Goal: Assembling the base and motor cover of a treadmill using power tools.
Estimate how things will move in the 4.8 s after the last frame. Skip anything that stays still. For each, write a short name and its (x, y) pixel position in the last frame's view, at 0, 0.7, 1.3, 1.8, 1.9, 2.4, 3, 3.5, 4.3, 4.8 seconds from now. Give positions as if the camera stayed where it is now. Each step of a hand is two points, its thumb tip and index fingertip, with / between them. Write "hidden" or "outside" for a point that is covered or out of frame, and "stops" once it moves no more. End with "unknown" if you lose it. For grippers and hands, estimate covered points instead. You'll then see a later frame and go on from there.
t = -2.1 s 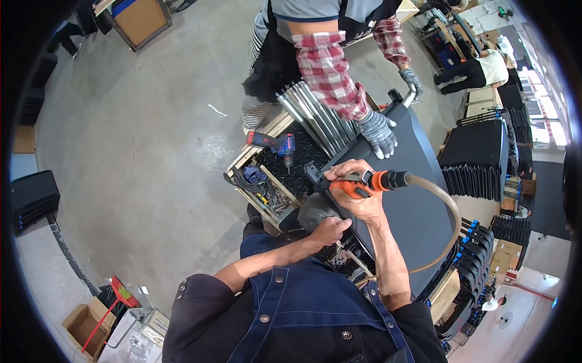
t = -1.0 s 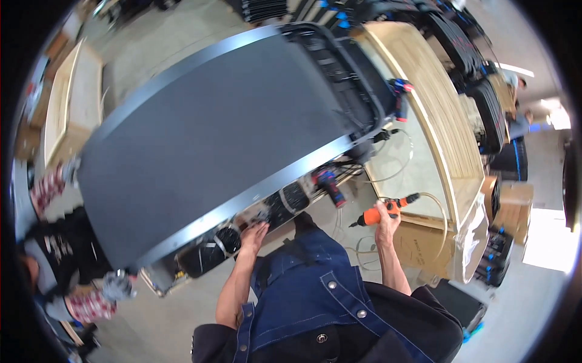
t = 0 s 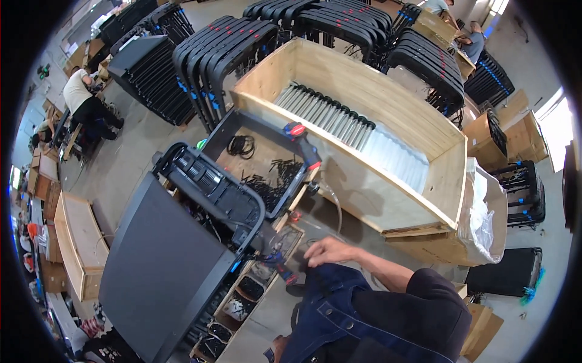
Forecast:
steel roller with black pulley: hidden (361, 155) (362, 116) (241, 230) (223, 228) (259, 225) (262, 191) (266, 221) (143, 195) (138, 180)
black rubber drive belt: hidden hidden hidden hidden hidden (244, 146) (246, 159) (264, 208) (173, 138) (147, 154)
left hand: (287, 332)/(282, 332) (337, 325)/(340, 326) (328, 231)/(329, 231) (198, 214)/(210, 195) (207, 224)/(210, 213) (259, 224)/(259, 226) (264, 189)/(251, 190) (269, 218)/(251, 217) (157, 176)/(151, 174) (147, 192)/(140, 189)
right hand: (313, 254)/(310, 243) (349, 162)/(353, 168) (367, 138)/(371, 140) (314, 224)/(304, 219) (281, 197)/(277, 197) (235, 153)/(236, 150) (254, 145)/(250, 151) (272, 213)/(269, 208) (162, 148)/(171, 146) (134, 162)/(146, 162)

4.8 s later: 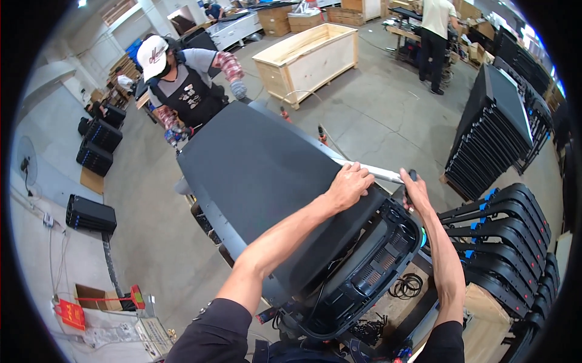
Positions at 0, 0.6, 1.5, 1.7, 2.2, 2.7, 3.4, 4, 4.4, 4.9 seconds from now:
steel roller with black pulley: (380, 173) (266, 285) (290, 311) (298, 309) (290, 305) (301, 303) hidden hidden hidden hidden
left hand: (365, 194)/(368, 184) (263, 293)/(262, 285) (286, 319)/(283, 317) (294, 317)/(291, 314) (296, 311)/(289, 305) (301, 310)/(293, 308) (292, 302)/(301, 304) (295, 296)/(302, 303) (295, 305)/(299, 299) (294, 307)/(298, 303)
right hand: (401, 170)/(402, 181) (356, 163)/(361, 170) (403, 206)/(403, 218) (410, 196)/(409, 206) (420, 216)/(419, 213) (362, 320)/(369, 317) (335, 335)/(336, 332) (306, 319)/(308, 320) (303, 325)/(307, 321) (386, 355)/(396, 357)

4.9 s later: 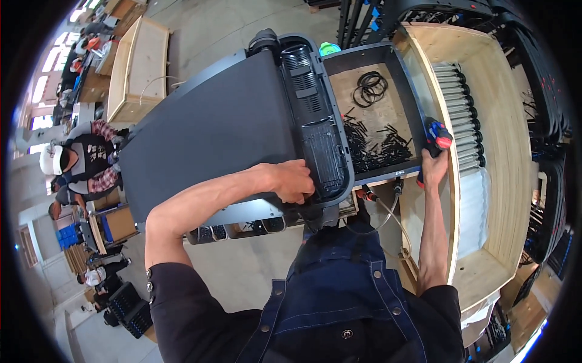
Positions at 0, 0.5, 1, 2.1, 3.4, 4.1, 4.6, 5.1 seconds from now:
blue and red cordless drill with long bit: (436, 145) (402, 219) (403, 204) (395, 186) (439, 149) stops
black treadmill base: (232, 141) (232, 141) (232, 141) (232, 141) (232, 141) (232, 141) (232, 141) (174, 179)
left hand: (300, 203)/(299, 197) (296, 205)/(295, 199) (294, 204)/(292, 199) (270, 174)/(262, 154) (254, 192)/(236, 179) (181, 221)/(171, 212) (179, 217)/(172, 210) (160, 245)/(152, 238)
right hand: (427, 150)/(437, 143) (390, 234)/(394, 215) (395, 223)/(395, 213) (390, 206)/(388, 198) (420, 186)/(431, 177) (241, 197)/(241, 193) (241, 196)/(241, 190) (238, 225)/(235, 218)

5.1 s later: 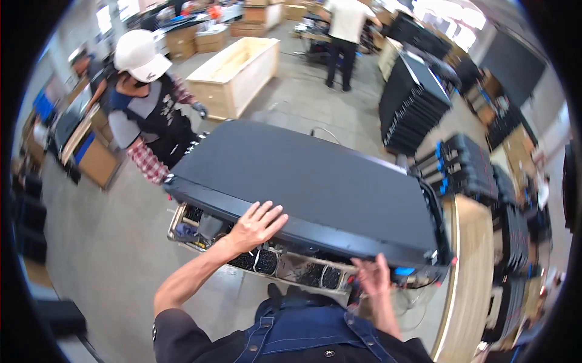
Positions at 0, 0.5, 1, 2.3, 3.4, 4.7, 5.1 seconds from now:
black treadmill base: (314, 191) (358, 173) (343, 210) (331, 205) stops
blue and red cordless drill with short bit: hidden hidden hidden hidden (356, 289) (378, 306) (383, 298)
left hand: (272, 229)/(285, 216) (378, 91)/(360, 78) (357, 126)/(337, 127) (305, 188)/(306, 181) (296, 218)/(297, 211) (323, 288)/(323, 286) (327, 283)/(327, 276)
right hand: (381, 255)/(369, 251) (368, 222)/(359, 219) (324, 292)/(318, 287) (337, 268)/(333, 267) (340, 274)/(341, 273) (383, 312)/(374, 303) (382, 308)/(381, 304)

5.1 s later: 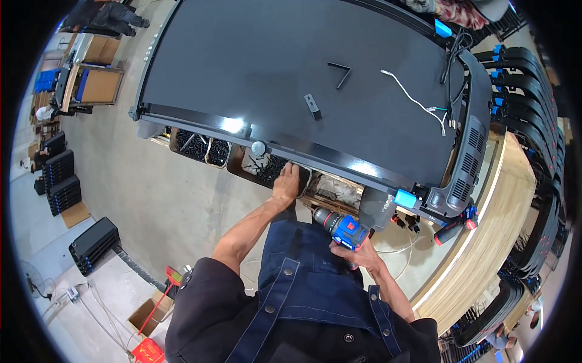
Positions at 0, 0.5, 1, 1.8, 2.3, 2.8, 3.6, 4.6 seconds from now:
blue and red cordless drill with short bit: (346, 232) (350, 234) (356, 220) (359, 232) (381, 213) (411, 228) (423, 235) (420, 196)
black metal L-bracket: (313, 107) (313, 107) (313, 107) (313, 107) (305, 107) (351, 144) (385, 168) (388, 169)
small black screw: hidden hidden (310, 188) (317, 193) (341, 156) (398, 168) (405, 181) hidden
left hand: (297, 181)/(298, 172) (298, 181)/(299, 176) (296, 184)/(305, 182) (310, 175)/(312, 184) (314, 115)/(307, 110) (345, 139)/(342, 131) (382, 163)/(383, 159) (384, 161)/(387, 156)
right hand: (335, 250)/(338, 242) (340, 249)/(343, 237) (343, 240)/(347, 225) (356, 243)/(361, 218) (359, 229)/(366, 215) (390, 236)/(399, 221) (405, 244)/(412, 230) (421, 222)/(428, 208)

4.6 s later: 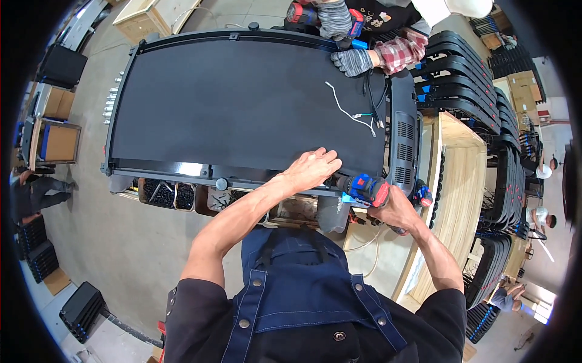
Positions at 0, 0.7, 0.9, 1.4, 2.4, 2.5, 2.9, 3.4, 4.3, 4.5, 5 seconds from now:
blue and red cordless drill with short bit: (366, 191) (360, 185) (360, 181) (377, 212) (339, 231) (339, 231) (351, 232) (375, 222) (365, 198) (360, 196) (354, 226)
small black screw: hidden hidden hidden hidden (287, 219) (290, 221) (300, 222) (334, 205) hidden hidden hidden
left hand: (328, 172)/(330, 166) (332, 172)/(335, 169) (304, 202)/(306, 197) (259, 210)/(257, 206) (274, 214)/(282, 211) (279, 218)/(288, 214) (291, 222)/(297, 218) (328, 202)/(341, 201) (378, 200)/(374, 180) (370, 197)/(371, 183) (246, 194)/(230, 180)
right hand: (373, 211)/(375, 198) (373, 204)/(373, 193) (373, 197)/(371, 186) (384, 225)/(376, 208) (334, 252)/(333, 237) (334, 253)/(332, 239) (343, 255)/(342, 240) (363, 242)/(363, 226) (377, 214)/(373, 200) (375, 212)/(376, 201) (348, 245)/(347, 221)

